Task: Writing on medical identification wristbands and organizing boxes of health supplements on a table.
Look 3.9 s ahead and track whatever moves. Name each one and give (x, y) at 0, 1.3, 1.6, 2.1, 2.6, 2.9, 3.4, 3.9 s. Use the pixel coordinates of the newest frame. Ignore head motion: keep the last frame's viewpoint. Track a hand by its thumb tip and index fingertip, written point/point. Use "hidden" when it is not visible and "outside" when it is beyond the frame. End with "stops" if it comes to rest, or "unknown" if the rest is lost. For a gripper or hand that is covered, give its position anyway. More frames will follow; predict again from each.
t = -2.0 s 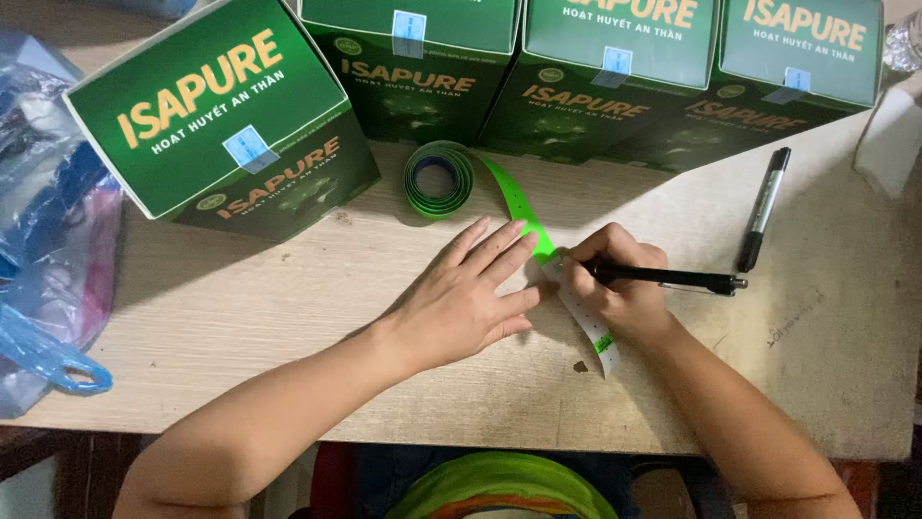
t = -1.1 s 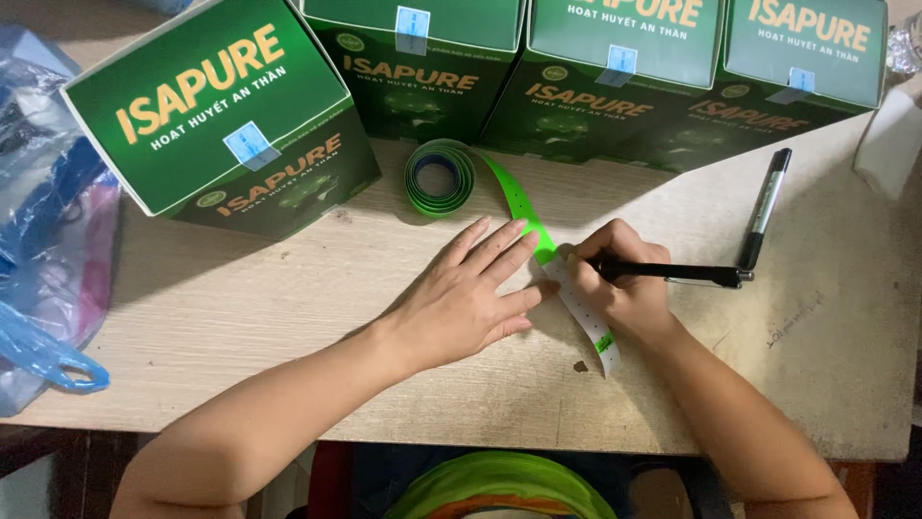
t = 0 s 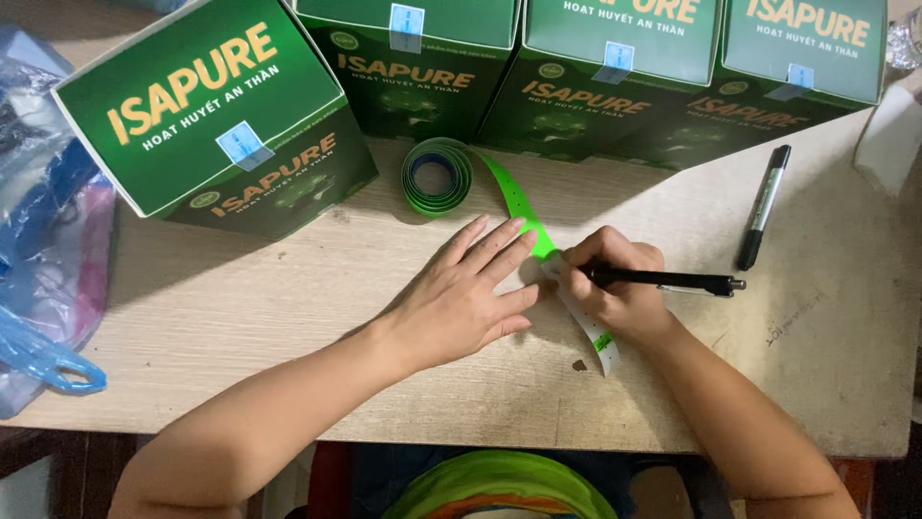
right hand: (565, 270)/(580, 268) (570, 264)/(583, 259) (577, 259)/(586, 256) (569, 267)/(580, 266) (566, 268)/(578, 266) (569, 265)/(579, 261) (573, 260)/(583, 257) (578, 256)/(586, 252)

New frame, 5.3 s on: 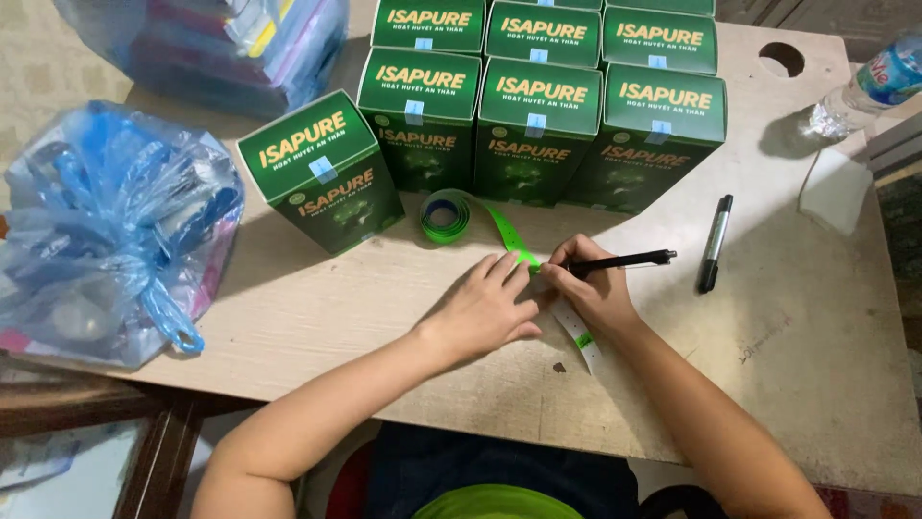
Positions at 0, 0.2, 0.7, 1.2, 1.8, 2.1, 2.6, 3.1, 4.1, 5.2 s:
left hand: (537, 335)/(525, 306) (534, 327)/(519, 307) (526, 325)/(525, 297) (525, 324)/(527, 281) stops
right hand: (546, 267)/(556, 266) (545, 268)/(554, 268) (563, 259)/(568, 259) (560, 262)/(566, 260) (556, 265)/(562, 262) stops

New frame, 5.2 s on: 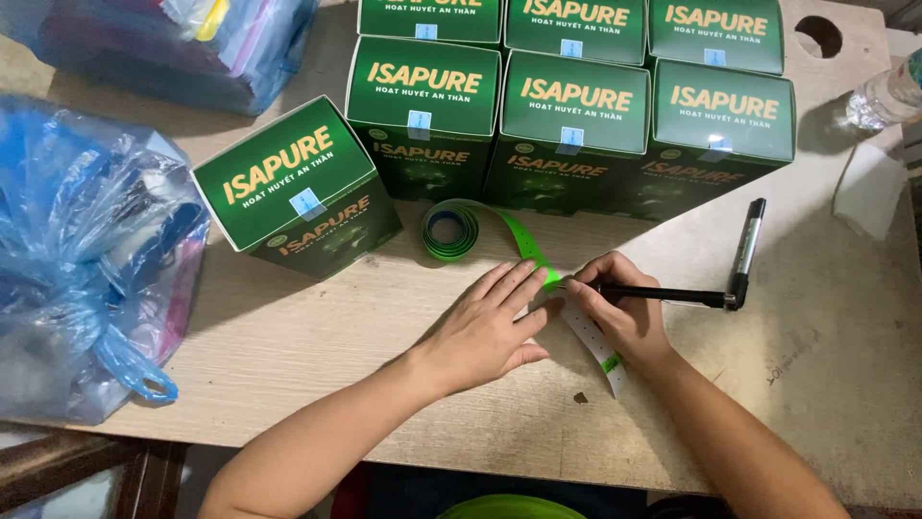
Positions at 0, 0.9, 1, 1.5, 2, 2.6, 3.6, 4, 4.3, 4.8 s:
blue plastic bag of colorful boxes: (176, 48) (176, 48) (176, 48) (176, 48) (176, 48) (176, 48) (204, 10) (206, 9) (201, 6) (190, 6)
left hand: (547, 358)/(549, 309) (545, 359)/(546, 313) (544, 360)/(545, 314) (542, 362)/(540, 319) (545, 362)/(541, 319) (105, 42)/(111, 43) outside outside outside outside

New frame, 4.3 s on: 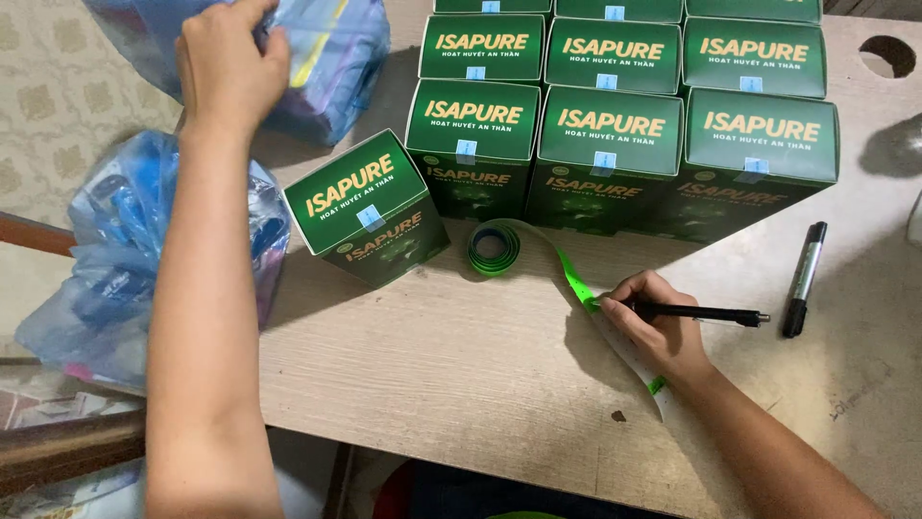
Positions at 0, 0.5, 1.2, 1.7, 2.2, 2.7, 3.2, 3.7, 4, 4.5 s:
green label roll with unrolled strip: (568, 270) (568, 270) (568, 270) (538, 250) (536, 245) (537, 242) (537, 243) (547, 260) (552, 256) (550, 252)
blue plastic bag of colorful boxes: (291, 61) (283, 61) (262, 106) stops
left hand: (263, 28)/outside (244, 28)/(253, 14) (583, 299)/(603, 291) (578, 293)/(567, 288) (580, 297)/(571, 295) (574, 298)/(573, 289) (575, 297)/(569, 295) (561, 280)/(563, 270) (562, 276)/(565, 267) (571, 295)/(573, 285)

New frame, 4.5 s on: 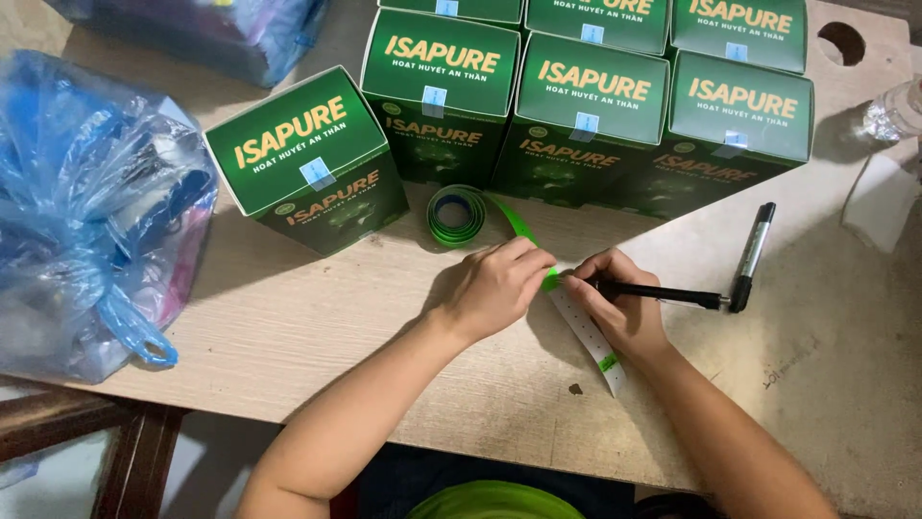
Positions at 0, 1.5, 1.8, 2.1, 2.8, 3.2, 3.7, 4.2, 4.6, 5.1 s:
green label roll with unrolled strip: (520, 228) (524, 247) (525, 248) (525, 249) (525, 250) (523, 249) (515, 228) (519, 234) (516, 230) (514, 229)
left hand: (546, 272)/(549, 262) (540, 256)/(542, 252) (539, 255)/(541, 251) (539, 256)/(543, 250) (541, 257)/(541, 252) (539, 255)/(542, 250) (534, 263)/(536, 251) (538, 264)/(533, 253) (534, 258)/(530, 248) (531, 255)/(530, 247)

